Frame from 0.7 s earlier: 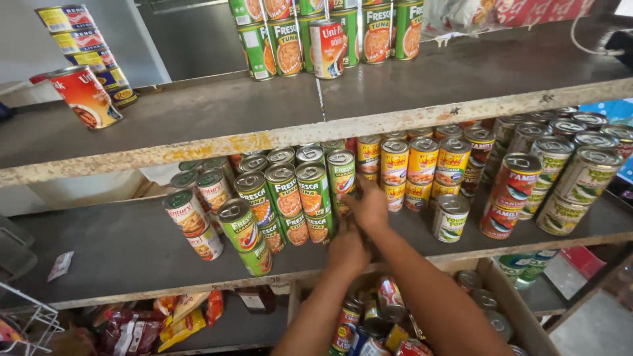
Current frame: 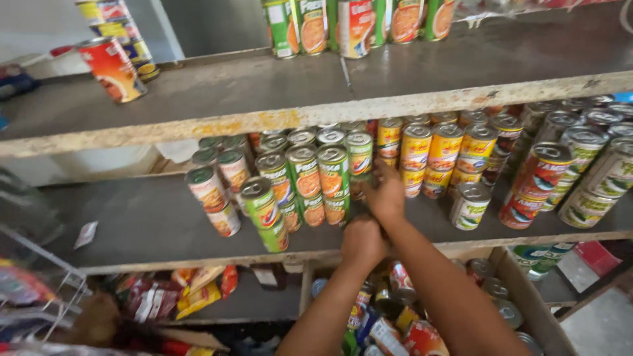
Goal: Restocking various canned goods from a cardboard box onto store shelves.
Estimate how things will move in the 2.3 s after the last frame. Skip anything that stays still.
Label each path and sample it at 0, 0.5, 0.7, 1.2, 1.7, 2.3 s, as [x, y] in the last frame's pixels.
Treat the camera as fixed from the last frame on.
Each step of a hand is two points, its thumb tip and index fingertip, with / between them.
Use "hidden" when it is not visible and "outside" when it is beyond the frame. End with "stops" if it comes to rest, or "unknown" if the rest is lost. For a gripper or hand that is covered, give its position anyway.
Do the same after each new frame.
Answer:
stack of two green Fresca sardine cans: [265, 215] [265, 215] [258, 207] [315, 207] [374, 202] [367, 185]
left hand: [386, 233]/[379, 229] [282, 232]/[244, 223] [280, 228]/[246, 211] [324, 244]/[301, 204] [378, 231]/[357, 196] [362, 219]/[362, 213]
right hand: [358, 184]/[374, 162] [315, 223]/[318, 207] [274, 225]/[286, 192] [312, 225]/[325, 183] [369, 215]/[386, 182] [368, 207]/[381, 181]

